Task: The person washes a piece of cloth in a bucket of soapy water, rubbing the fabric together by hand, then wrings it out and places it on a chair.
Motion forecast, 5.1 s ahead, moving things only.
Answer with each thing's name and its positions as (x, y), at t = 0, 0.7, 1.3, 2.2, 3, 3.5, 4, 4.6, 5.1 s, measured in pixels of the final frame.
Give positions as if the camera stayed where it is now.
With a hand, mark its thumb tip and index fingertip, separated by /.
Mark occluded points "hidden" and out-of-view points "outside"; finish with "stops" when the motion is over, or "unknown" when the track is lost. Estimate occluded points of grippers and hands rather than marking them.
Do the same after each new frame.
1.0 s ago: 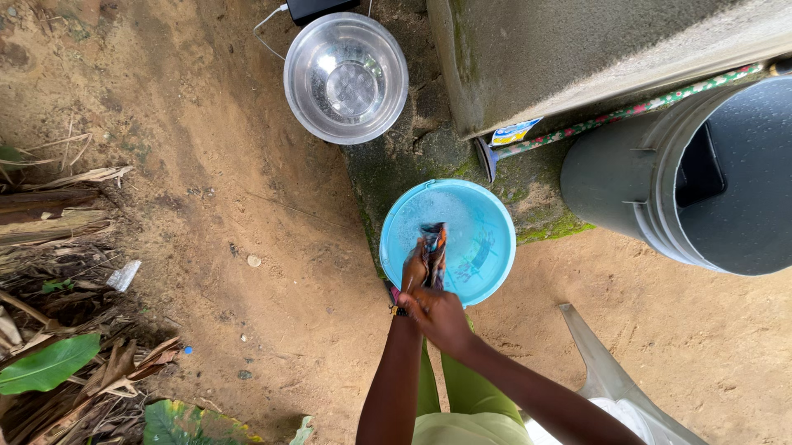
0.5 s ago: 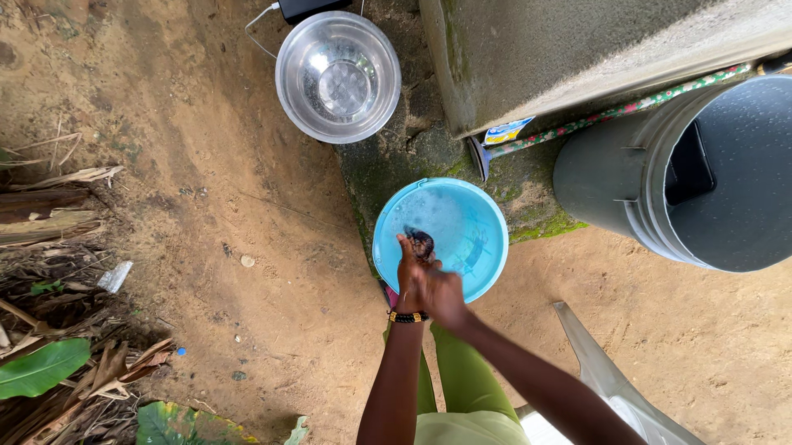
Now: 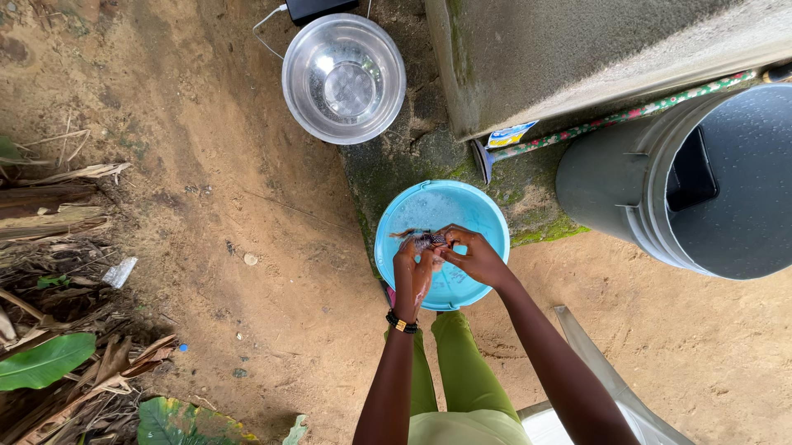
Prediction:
blue and orange patterned cloth: (424, 242) (441, 221) (425, 252) (430, 248) (404, 232) (431, 256) (424, 241) (424, 238) (463, 248)
left hand: (429, 246)/(424, 249) (423, 263)/(403, 248) (418, 234)/(427, 236) (411, 239)/(422, 250) (399, 240)/(397, 244) (425, 243)/(433, 242) (398, 232)/(410, 239) (411, 234)/(417, 241) (455, 232)/(461, 240)
right hand: (440, 253)/(441, 249) (439, 236)/(436, 222) (436, 274)/(427, 276) (427, 238)/(429, 245) (425, 241)/(419, 223) (419, 258)/(430, 248) (431, 225)/(438, 219) (417, 252)/(418, 250) (465, 219)/(457, 212)

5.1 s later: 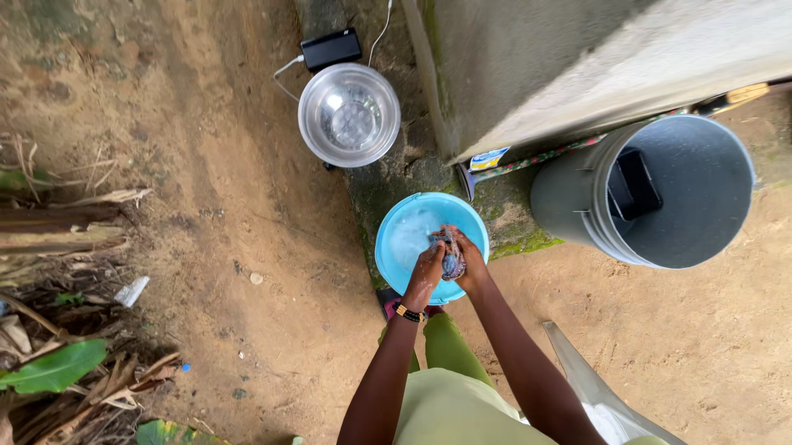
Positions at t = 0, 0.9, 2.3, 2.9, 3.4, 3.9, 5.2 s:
blue and orange patterned cloth: (450, 256) (458, 250) (581, 376) outside outside outside outside
left hand: (443, 243)/(449, 251) (428, 241)/(439, 235) (565, 380)/(574, 362) outside outside outside outside
right hand: (450, 229)/(444, 225) (463, 216)/(458, 239) (585, 389)/(601, 367) outside outside outside outside

